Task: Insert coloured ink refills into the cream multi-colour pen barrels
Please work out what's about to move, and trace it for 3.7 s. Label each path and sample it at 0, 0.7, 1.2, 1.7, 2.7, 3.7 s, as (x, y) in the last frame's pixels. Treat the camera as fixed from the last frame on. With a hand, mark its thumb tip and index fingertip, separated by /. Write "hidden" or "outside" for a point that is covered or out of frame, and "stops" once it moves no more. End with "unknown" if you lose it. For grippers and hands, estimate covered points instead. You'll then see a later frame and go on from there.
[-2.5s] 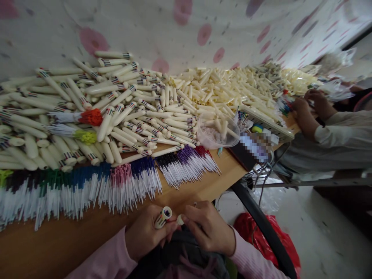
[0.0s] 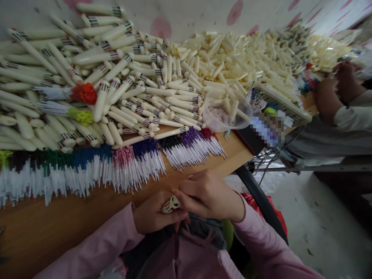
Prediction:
cream pen barrel with coloured sliders: (170, 205) (172, 208) (171, 207) (171, 206) (171, 209) (180, 201)
small cream pen cap: hidden hidden hidden hidden (177, 206) (184, 198)
left hand: (191, 215)/(187, 228) (193, 217)/(183, 230) (191, 216)/(184, 232) (191, 218)/(184, 231) (192, 216)/(182, 231) (181, 198)/(174, 221)
right hand: (173, 196)/(188, 206) (176, 198)/(193, 210) (178, 201)/(198, 210) (180, 200)/(197, 212) (175, 200)/(185, 211) (182, 190)/(200, 203)

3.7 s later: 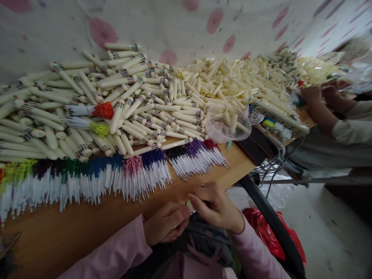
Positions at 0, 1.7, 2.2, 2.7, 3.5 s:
cream pen barrel with coloured sliders: (187, 208) (184, 221) (186, 218) (188, 215) (187, 210)
small cream pen cap: (191, 205) hidden hidden (197, 212) (194, 207)
left hand: (189, 205)/(182, 229) (204, 247)/(211, 214) unknown
right hand: (189, 197)/(207, 210) (170, 183)/(173, 209) (169, 193)/(174, 223) (183, 171)/(181, 199) (179, 166)/(179, 192)

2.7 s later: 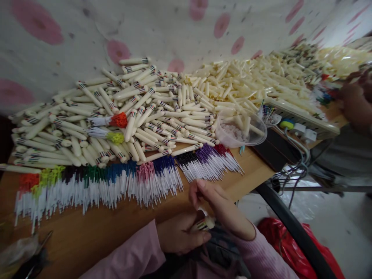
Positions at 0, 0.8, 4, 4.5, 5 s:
left hand: (213, 239)/(212, 234) (208, 228)/(214, 222) unknown

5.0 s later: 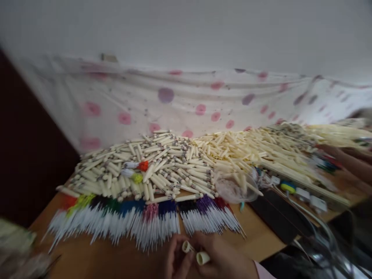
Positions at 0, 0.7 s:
empty cream slotted pen barrel: (203, 258) (201, 268)
right hand: (197, 263)/(192, 257) outside/(197, 266)

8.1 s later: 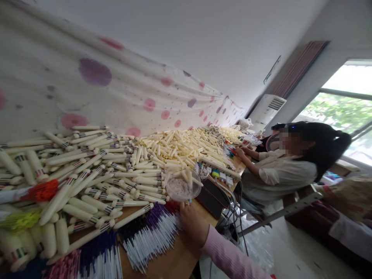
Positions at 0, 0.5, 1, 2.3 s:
white refill with dark red tip: hidden hidden (196, 236) (170, 250)

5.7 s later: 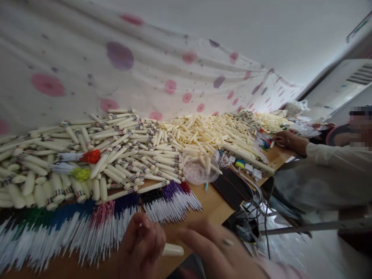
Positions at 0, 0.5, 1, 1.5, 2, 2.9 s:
empty cream slotted pen barrel: (170, 250) (189, 254) (203, 257) (199, 235) (195, 234) (204, 221)

